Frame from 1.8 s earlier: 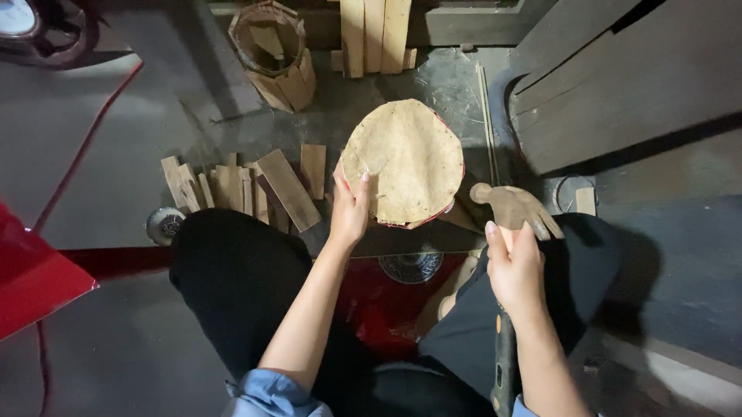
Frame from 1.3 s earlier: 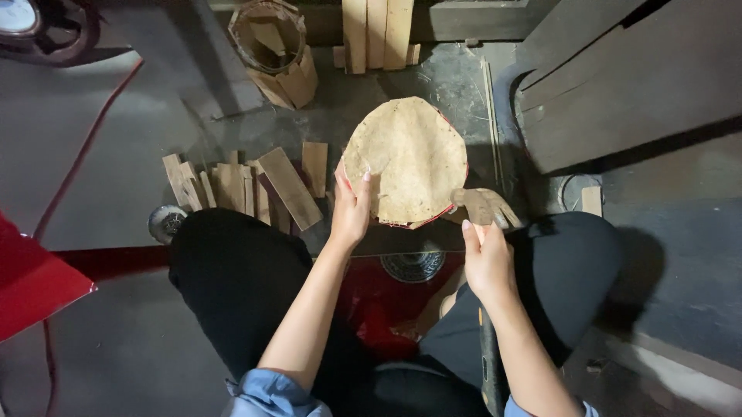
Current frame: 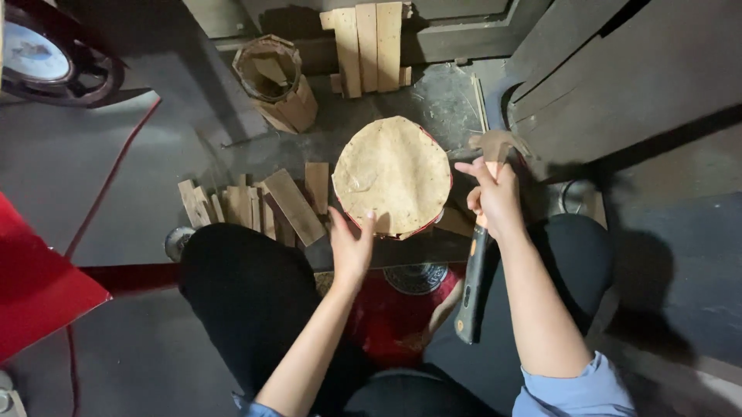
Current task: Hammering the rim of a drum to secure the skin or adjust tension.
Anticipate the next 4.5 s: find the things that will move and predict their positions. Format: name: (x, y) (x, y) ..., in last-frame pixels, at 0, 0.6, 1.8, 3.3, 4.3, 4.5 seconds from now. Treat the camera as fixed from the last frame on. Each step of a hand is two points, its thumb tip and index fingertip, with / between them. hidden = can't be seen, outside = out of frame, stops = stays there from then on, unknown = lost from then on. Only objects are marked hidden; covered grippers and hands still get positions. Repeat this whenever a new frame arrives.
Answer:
small red drum with tan skin: (392, 177) (391, 177) (378, 165) (379, 164) (379, 164) (389, 176)
claw hammer with gray grip: (481, 229) (469, 227) (462, 313) (456, 308) (493, 242) (478, 223)
left hand: (371, 209)/(330, 204) (375, 214)/(344, 199) (377, 206)/(330, 197) (381, 205)/(330, 191) (379, 205)/(329, 192) (388, 218)/(334, 196)
right hand: (479, 160)/(480, 165) (469, 163)/(468, 165) (427, 235)/(417, 241) (416, 237)/(414, 249) (485, 170)/(480, 176) (483, 152)/(473, 163)

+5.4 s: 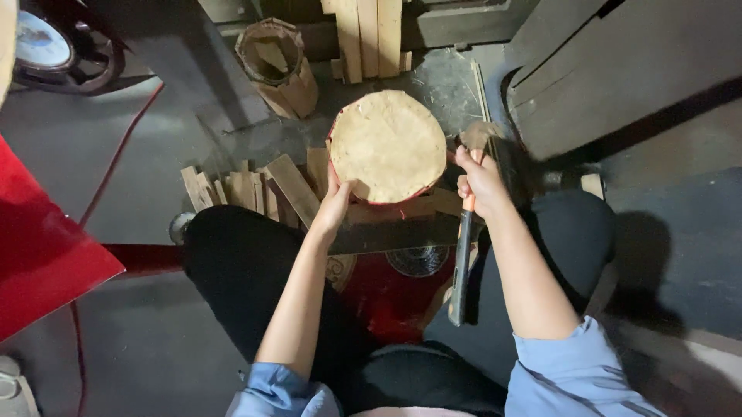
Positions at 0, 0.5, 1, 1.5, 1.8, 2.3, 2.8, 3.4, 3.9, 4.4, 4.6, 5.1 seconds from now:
small red drum with tan skin: (387, 147) (385, 152) (387, 155) (385, 150) (385, 150) (387, 149) (394, 156) (395, 158) (395, 156) (395, 160) (392, 157) (386, 150)
claw hammer with gray grip: (467, 218) (475, 277) (457, 288) (459, 286) (465, 291) (458, 294) (462, 285) (459, 292) (459, 290) (460, 294) (458, 288) (457, 283)
left hand: (359, 171)/(333, 150) (374, 192)/(381, 158) (377, 195)/(383, 162) (377, 195)/(366, 165) (387, 208)/(362, 202) (389, 203)/(397, 221) (397, 212)/(400, 228) (397, 212)/(399, 230) (397, 212)/(398, 230) (397, 208)/(401, 226) (396, 206)/(399, 222) (368, 195)/(329, 179)
right hand: (462, 144)/(465, 156) (452, 192)/(446, 220) (424, 213)/(422, 229) (429, 213)/(427, 232) (433, 214)/(429, 236) (422, 220)/(432, 256) (430, 213)/(426, 228) (422, 220)/(426, 236) (426, 220)/(419, 203) (421, 225)/(432, 240) (427, 251)/(430, 248) (433, 265)/(435, 274)

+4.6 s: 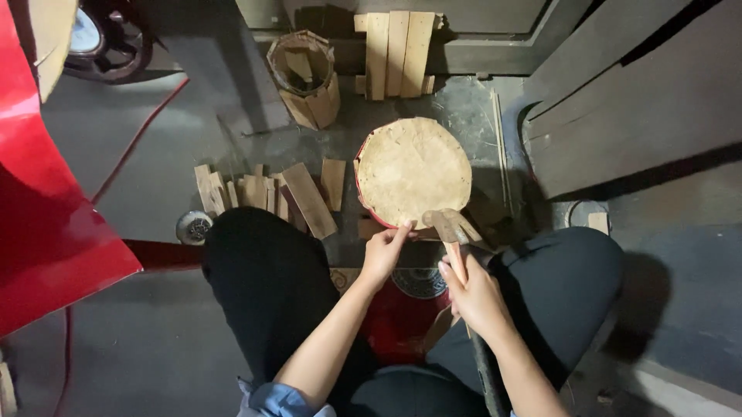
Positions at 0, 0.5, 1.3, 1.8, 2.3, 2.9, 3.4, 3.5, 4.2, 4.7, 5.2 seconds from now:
claw hammer with gray grip: (472, 310) (471, 306) (449, 267) (470, 280) (480, 311) (494, 299) (476, 299) (478, 301) (478, 305) (482, 299) (503, 271)
left hand: (412, 223)/(413, 238) (387, 210)/(349, 191) (388, 215)/(377, 179) (382, 220)/(383, 185) (393, 215)/(380, 180) (389, 214)/(388, 233) (398, 222)/(394, 237) (398, 221)/(393, 236) stops
right hand: (443, 270)/(445, 268) (448, 286)/(449, 294) (439, 236)/(431, 260) (466, 244)/(450, 269) (472, 284)/(462, 308) (488, 272)/(474, 292) (469, 272)/(460, 297) (473, 271)/(462, 295) (473, 271)/(460, 295) (476, 267)/(463, 290) (489, 236)/(483, 259)

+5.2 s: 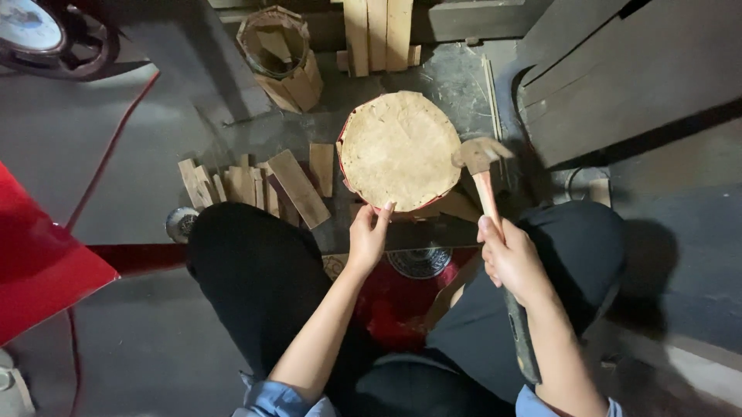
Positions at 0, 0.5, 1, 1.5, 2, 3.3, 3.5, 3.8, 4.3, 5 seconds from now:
claw hammer with gray grip: (502, 255) (501, 254) (498, 278) (513, 269) (514, 261) (501, 257) (501, 247) (500, 203) (502, 192) (494, 178)
left hand: (392, 202)/(386, 220) (391, 203)/(386, 220) (390, 203)/(385, 220) (394, 203)/(387, 221) (396, 200)/(388, 219) (398, 204)/(390, 221) (398, 203)/(390, 222) (397, 203)/(389, 221) (397, 203)/(389, 222) (398, 202)/(350, 190)
right hand: (486, 219)/(481, 243) (476, 230)/(481, 249) (471, 261)/(478, 275) (485, 246)/(488, 260) (486, 231)/(488, 246) (476, 228)/(477, 243) (474, 216)/(478, 230) (474, 180)/(478, 193) (489, 166)/(489, 178) (484, 151)/(482, 141)

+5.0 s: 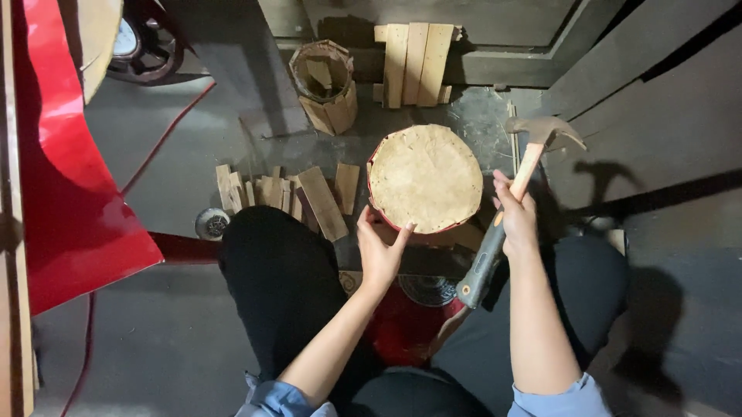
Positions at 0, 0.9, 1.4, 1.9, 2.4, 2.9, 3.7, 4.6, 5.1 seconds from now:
small red drum with tan skin: (424, 180) (425, 186) (433, 192) (429, 194) (430, 203) stops
claw hammer with gray grip: (506, 211) (490, 223) (500, 237) (501, 237) (488, 238) (476, 248) (462, 235) (466, 228) (535, 223)
left hand: (413, 223)/(368, 207) (409, 223)/(382, 203) (404, 227)/(383, 207) (396, 230)/(377, 213) (401, 235)/(381, 217) (404, 232)/(382, 215) (403, 239)/(419, 208) (401, 237)/(417, 205) (400, 240)/(409, 206)
right hand: (498, 185)/(497, 175) (482, 192)/(481, 195) (489, 208)/(485, 213) (487, 214)/(486, 226) (472, 222)/(475, 228) (450, 230)/(454, 231) (442, 207)/(444, 221) (446, 202)/(451, 215) (528, 193)/(526, 203)

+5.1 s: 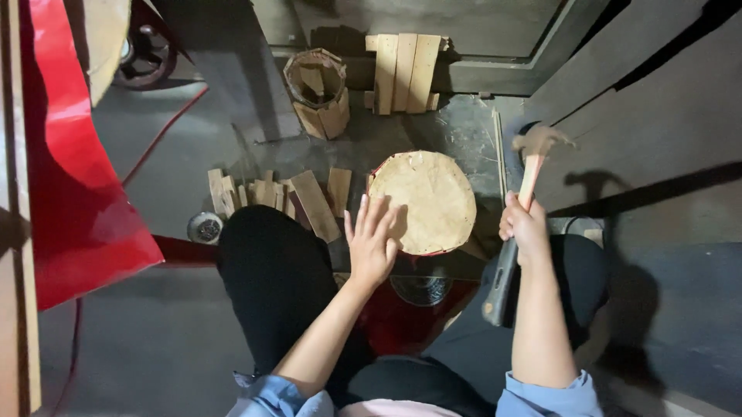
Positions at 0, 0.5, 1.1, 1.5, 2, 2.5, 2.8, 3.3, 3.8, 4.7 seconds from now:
small red drum with tan skin: (422, 204) (415, 196) (418, 189) (415, 182) (397, 173) (407, 181) (412, 185) (411, 186) (407, 188) (405, 184)
claw hammer with gray grip: (518, 220) (496, 216) (490, 238) (454, 264) (497, 213) (479, 211) (482, 244) (495, 258) (479, 298) (482, 309)
left hand: (390, 239)/(398, 205) (393, 233)/(357, 214) (378, 194)/(364, 171) (404, 143)/(401, 126) (379, 207)/(337, 188) (385, 207)/(355, 187) (380, 179)/(359, 160) (377, 182)/(334, 160) (404, 230)/(362, 198) (407, 233)/(350, 213)
right hand: (511, 192)/(510, 201) (485, 186)/(481, 190) (479, 207)/(476, 216) (454, 241)/(446, 245) (490, 185)/(488, 194) (471, 183)/(468, 184) (476, 216)/(475, 222) (481, 241)/(480, 245) (485, 279)/(463, 296) (479, 274)/(464, 293)

